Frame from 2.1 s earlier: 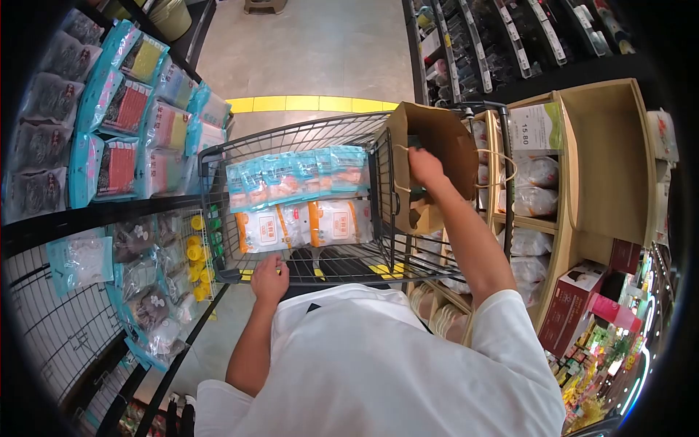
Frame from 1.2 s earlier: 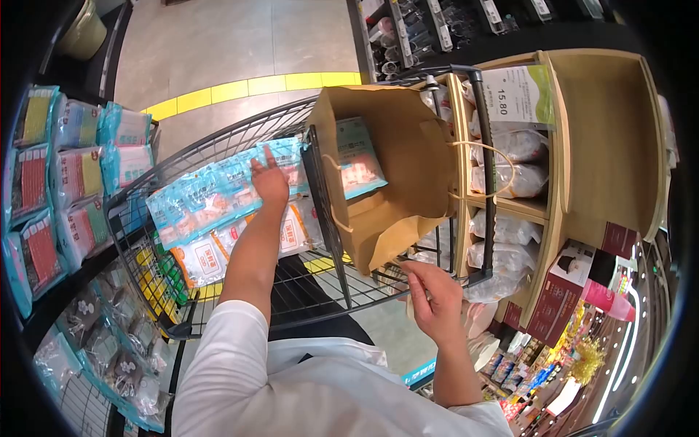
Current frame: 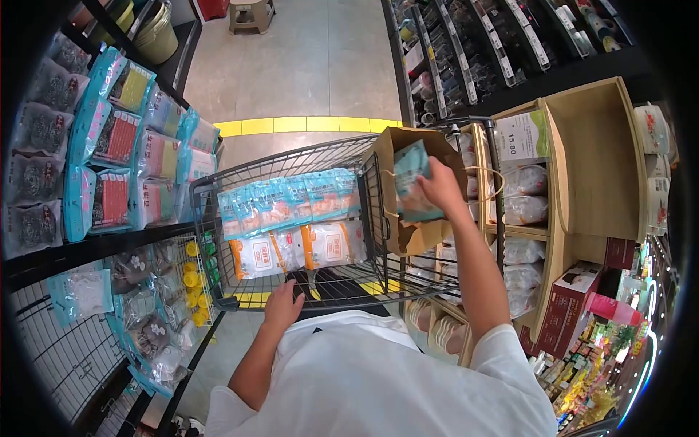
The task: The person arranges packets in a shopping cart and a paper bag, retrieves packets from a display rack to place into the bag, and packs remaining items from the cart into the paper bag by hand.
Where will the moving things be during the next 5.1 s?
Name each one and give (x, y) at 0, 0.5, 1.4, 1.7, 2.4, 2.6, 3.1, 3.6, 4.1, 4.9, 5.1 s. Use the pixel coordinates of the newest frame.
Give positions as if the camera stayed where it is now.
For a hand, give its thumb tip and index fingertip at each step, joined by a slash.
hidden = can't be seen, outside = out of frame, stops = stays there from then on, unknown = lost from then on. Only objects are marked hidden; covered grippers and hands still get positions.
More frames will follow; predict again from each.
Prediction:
teal packet of pink items: (414, 178) (402, 174) (401, 168) (399, 184) (395, 175) (402, 178) (402, 178) hidden hidden hidden hidden
teal packet of pink items: (342, 191) (342, 191) (341, 189) (337, 192) (291, 256) (316, 244) (458, 170) (397, 159) (400, 174) stops
teal packet of pink items: hidden hidden hidden hidden (334, 192) (334, 192) (334, 192) (334, 192) (334, 192) (324, 231) (313, 264)
left hand: (303, 297)/(293, 283) (327, 252)/(319, 240) (352, 192)/(337, 187) (337, 213)/(328, 209) (295, 267)/(288, 260) (312, 257)/(308, 247) (315, 276)/(308, 257) (289, 292)/(280, 281) (323, 226)/(311, 210) (319, 240)/(314, 232) (310, 277)/(306, 260)
right hand: (418, 176)/(428, 167) (395, 193)/(392, 188) (394, 193)/(402, 185) (412, 190)/(399, 191) (406, 176)/(396, 176) (432, 171)/(432, 162) (463, 185)/(470, 171) (388, 180)/(392, 169) (414, 190)/(415, 193) (387, 258)/(391, 249) (338, 276)/(342, 250)

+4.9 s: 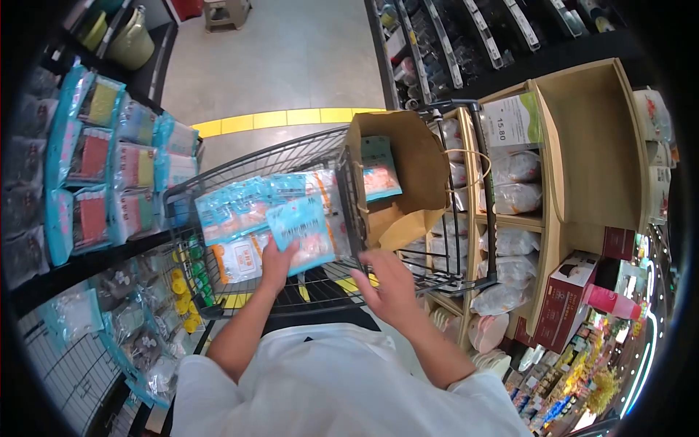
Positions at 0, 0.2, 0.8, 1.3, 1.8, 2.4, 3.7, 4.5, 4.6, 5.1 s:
teal packet of pink items: (301, 233) (283, 276) (384, 163) (383, 163) (377, 175) (377, 175) hidden hidden hidden hidden
teal packet of pink items: hidden hidden (248, 210) (248, 210) (248, 210) (244, 221) (380, 160) (381, 169) stops
teal packet of pink items: hidden hidden hidden hidden hidden (262, 201) (262, 201) (275, 201) (281, 204) (276, 282)
left hand: (296, 243)/(292, 235) (281, 289)/(277, 271) (257, 288)/(255, 285) (256, 287)/(256, 287) (263, 245)/(241, 231) (254, 228)/(242, 224) (253, 300)/(247, 291) (293, 200)/(263, 194) (287, 204)/(260, 203) (267, 290)/(257, 270)
right hand: (361, 266)/(365, 257) (309, 289)/(310, 261) (390, 167)/(402, 152) (374, 183)/(368, 170) (394, 186)/(400, 170) (376, 295)/(375, 288) (376, 191)/(368, 167) (399, 290)/(399, 285) (395, 289)/(395, 283) (295, 300)/(298, 269)

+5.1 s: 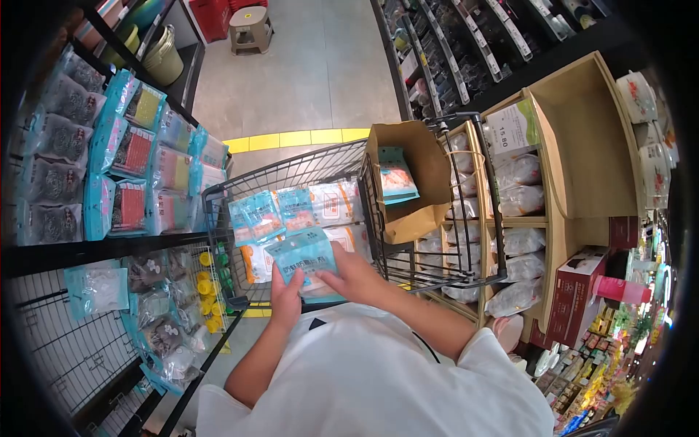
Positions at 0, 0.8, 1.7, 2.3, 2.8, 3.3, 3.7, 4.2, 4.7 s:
teal packet of pink items: (305, 261) (395, 166) (399, 172) (399, 172) hidden hidden hidden hidden hidden
teal packet of pink items: (295, 208) (295, 208) (303, 211) (341, 233) (397, 172) (393, 165) (396, 171) stops
teal packet of pink items: (258, 215) (258, 215) (258, 215) (258, 215) (258, 215) (258, 215) (263, 214) (306, 243) (414, 141)
left hand: (297, 266)/(289, 251) (285, 291)/(281, 289) (304, 220)/(282, 213) (302, 275)/(294, 260) (274, 298)/(273, 295) (275, 261)/(259, 252) (264, 222)/(240, 220) (307, 254)/(302, 242) (282, 297)/(273, 289)
right hand: (321, 275)/(325, 248) (396, 182)/(391, 167) (409, 271)/(409, 264) (359, 243)/(363, 225) (406, 168)/(413, 154) (392, 180)/(393, 160) (418, 254)/(427, 237) (338, 262)/(344, 241) (418, 159)/(427, 140)

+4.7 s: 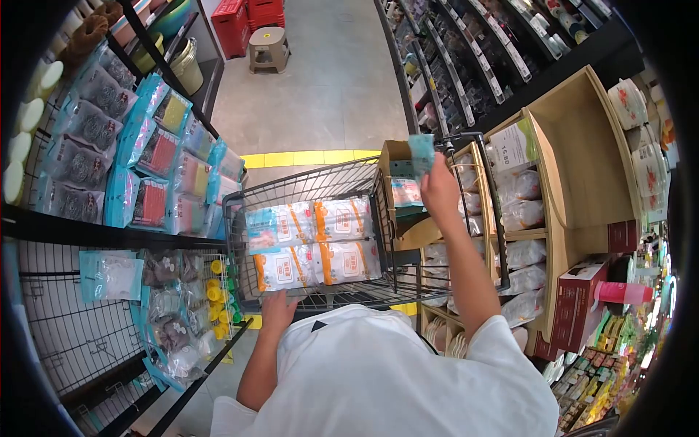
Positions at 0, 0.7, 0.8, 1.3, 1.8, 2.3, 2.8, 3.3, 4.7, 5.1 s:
teal packet of pink items: (422, 156) (404, 182) (407, 186) (407, 186) (407, 186) (407, 186) hidden hidden hidden hidden
teal packet of pink items: (261, 228) (261, 228) (261, 228) (264, 226) (284, 249) (422, 167) (407, 182) stops
left hand: (294, 301)/(286, 292) (290, 275)/(280, 269) (276, 256)/(262, 249) (272, 237)/(247, 238) (287, 263)/(280, 254) (294, 307)/(283, 296) (290, 314)/(278, 303) (289, 308)/(278, 300) (290, 311)/(285, 307) (288, 309)/(283, 304)
right hand: (425, 172)/(433, 154) (403, 192)/(404, 175) (410, 196)/(413, 181) (416, 268)/(417, 257) (351, 273)/(355, 256) (427, 184)/(443, 168) (392, 207)/(394, 185) (384, 254)/(392, 256) (408, 303)/(404, 295) (396, 308)/(393, 300)

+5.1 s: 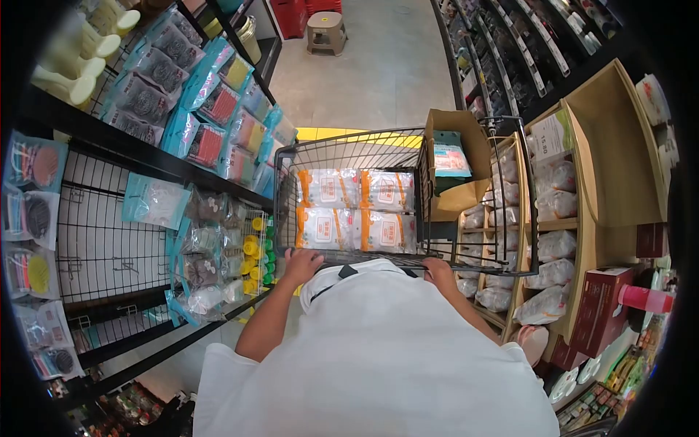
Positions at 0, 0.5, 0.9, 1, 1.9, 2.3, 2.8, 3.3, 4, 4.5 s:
teal packet of pink items: (450, 155) (450, 155) (446, 155) (445, 155) (468, 125) (232, 293) (157, 281) (158, 283) (145, 265) (140, 258)
left hand: (321, 258)/(317, 255) (321, 260)/(316, 254) (323, 262)/(317, 256) (322, 265)/(317, 258) (283, 289)/(281, 284) (216, 306)/(209, 283) (153, 290)/(143, 279) (156, 293)/(145, 281) (144, 272)/(131, 263) (253, 290)/(240, 284)
right hand: (425, 273)/(423, 264) (420, 269)/(422, 271) (454, 153)/(458, 152) (448, 157)/(457, 149) (474, 123)/(474, 115) (243, 297)/(228, 292) (271, 307)/(266, 299) (278, 308)/(274, 299) (411, 179)/(407, 177) (442, 165)/(457, 150)

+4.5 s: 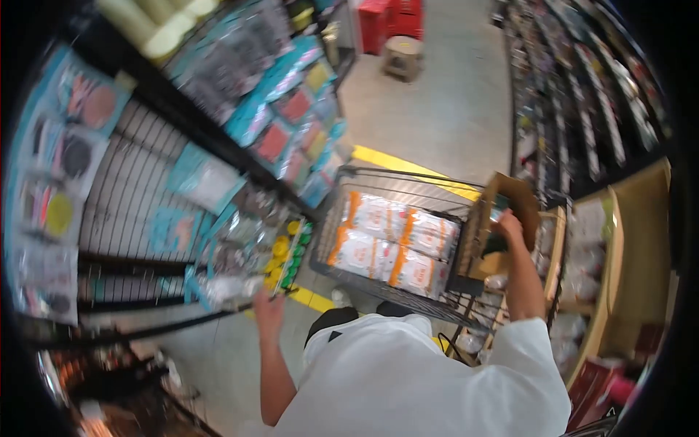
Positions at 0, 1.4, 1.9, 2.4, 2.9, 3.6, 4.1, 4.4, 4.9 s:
teal packet of pink items: hidden hidden hidden (497, 229) (497, 216) (357, 282) (305, 305) (195, 303) (177, 309)
teal packet of pink items: (499, 215) (187, 264) (181, 243) (177, 234) stops
left hand: (279, 296)/(268, 286) (182, 273)/(162, 258) (175, 256)/(156, 242) (176, 250)/(155, 237) (245, 303)/(219, 295) (292, 312)/(289, 305) (291, 309)/(279, 291) (188, 315)/(173, 305) (170, 319)/(157, 312)
right hand: (490, 226)/(507, 215) (321, 340)/(313, 323) (357, 332)/(357, 318) (502, 234)/(507, 230) (488, 226)/(508, 218) (364, 299)/(369, 282) (347, 319)/(351, 297) (382, 303)/(385, 285) (382, 304)/(383, 286)

